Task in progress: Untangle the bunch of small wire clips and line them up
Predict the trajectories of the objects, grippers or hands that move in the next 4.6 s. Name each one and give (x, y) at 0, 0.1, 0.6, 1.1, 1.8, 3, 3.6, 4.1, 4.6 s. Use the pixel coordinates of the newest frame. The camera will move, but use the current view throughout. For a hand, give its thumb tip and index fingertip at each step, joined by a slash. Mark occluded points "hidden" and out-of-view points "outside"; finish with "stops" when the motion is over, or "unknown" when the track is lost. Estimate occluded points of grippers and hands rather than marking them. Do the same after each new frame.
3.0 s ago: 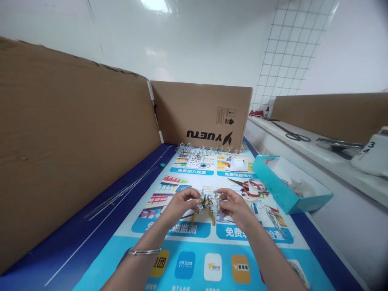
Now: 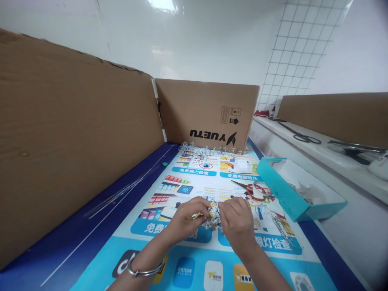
bunch of silver wire clips: (214, 214) (214, 214) (212, 217) (211, 220) (213, 222) (211, 214) (208, 201) (212, 204) (210, 204)
left hand: (208, 216)/(211, 220) (208, 216)/(209, 218) (206, 214)/(207, 216) (204, 212)/(202, 210) (206, 214)/(204, 212) (204, 207)/(202, 204) (197, 196)/(195, 194) (201, 201)/(199, 198) (200, 199)/(199, 200)
right hand: (221, 208)/(217, 207) (221, 209)/(217, 206) (221, 209)/(218, 211) (222, 208)/(219, 212) (221, 210)/(219, 213) (223, 205)/(220, 203) (217, 207)/(220, 192) (226, 202)/(225, 193) (227, 201)/(226, 196)

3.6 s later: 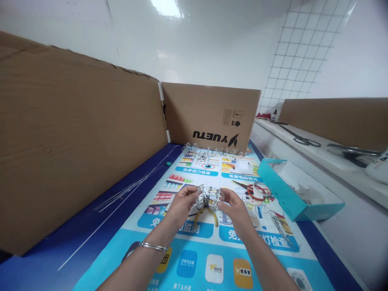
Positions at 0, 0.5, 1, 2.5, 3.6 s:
left hand: (200, 193)/(198, 191) (203, 198)/(202, 195) (203, 196)/(202, 197) (200, 197)/(198, 196) (194, 199)/(193, 197)
right hand: (219, 203)/(221, 190) (227, 199)/(227, 191) (228, 199)/(227, 194) (225, 202)/(225, 193) (223, 203)/(221, 195)

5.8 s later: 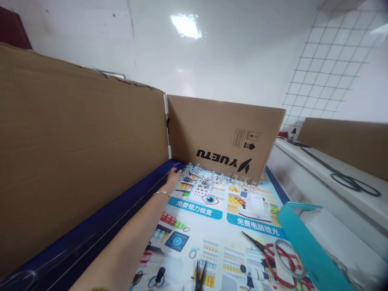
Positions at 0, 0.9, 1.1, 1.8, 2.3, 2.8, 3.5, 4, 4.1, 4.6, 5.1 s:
bunch of silver wire clips: hidden (187, 196) (180, 230) hidden hidden hidden (194, 283) (188, 269) (189, 265) (193, 257) (200, 249)

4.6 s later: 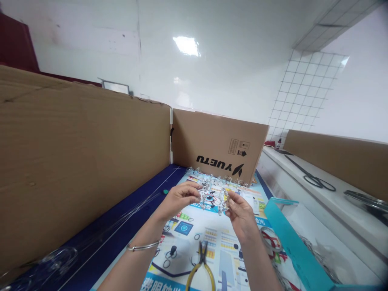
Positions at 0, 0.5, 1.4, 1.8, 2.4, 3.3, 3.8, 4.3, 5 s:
bunch of silver wire clips: (214, 197) (214, 198) (209, 199) (185, 185) (190, 180) (198, 181) (196, 184) (195, 179) (195, 179)
left hand: (199, 200)/(200, 198) (204, 201)/(203, 198) (198, 200)/(198, 198) (178, 181)/(177, 180) (186, 174)/(186, 173) (193, 176)/(192, 175) (193, 179)/(192, 180) unknown
right hand: (230, 201)/(230, 193) (229, 201)/(229, 195) (223, 205)/(223, 201) (206, 219)/(205, 220) (205, 220)/(204, 221) (206, 221)/(203, 222) (205, 222)/(203, 222) (207, 224)/(204, 224) (208, 226)/(204, 224)

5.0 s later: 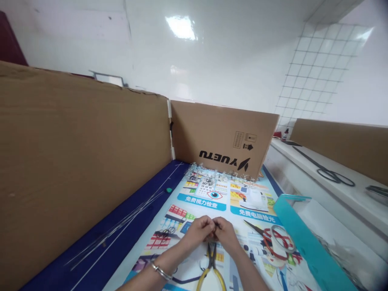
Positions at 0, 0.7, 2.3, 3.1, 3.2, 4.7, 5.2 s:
bunch of silver wire clips: (226, 173) (226, 173) hidden (200, 181) (204, 180) (207, 185) (206, 185)
left hand: (216, 224)/(213, 228) (213, 227)/(214, 230) (210, 227)/(211, 229) (192, 191)/(189, 178) (193, 188)/(193, 177) (195, 186)/(193, 182) (194, 185)/(192, 181)

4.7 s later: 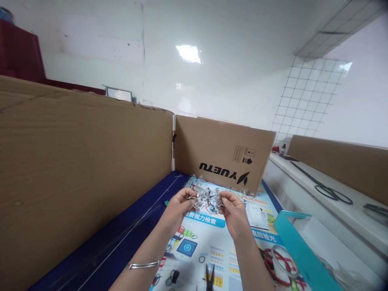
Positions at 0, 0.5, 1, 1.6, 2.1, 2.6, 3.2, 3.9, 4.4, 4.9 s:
bunch of silver wire clips: (208, 199) (207, 199) (208, 200) (211, 204) (207, 202) (208, 204) (206, 204) (210, 207) (209, 208) (209, 205)
left hand: (196, 200)/(195, 196) (195, 199)/(194, 195) (194, 200)/(193, 194) (207, 209)/(205, 204) (193, 205)/(192, 198) (202, 212)/(201, 206) (194, 208)/(192, 202) (199, 212)/(198, 208) (198, 213)/(203, 216) (198, 212)/(204, 217)
right hand: (225, 199)/(222, 194) (219, 207)/(222, 197) (224, 207)/(225, 200) (218, 209)/(220, 202) (222, 210)/(224, 205) (217, 211)/(218, 206) (222, 215)/(223, 208) (225, 204)/(224, 205) (219, 208)/(218, 211) (218, 207)/(213, 207)

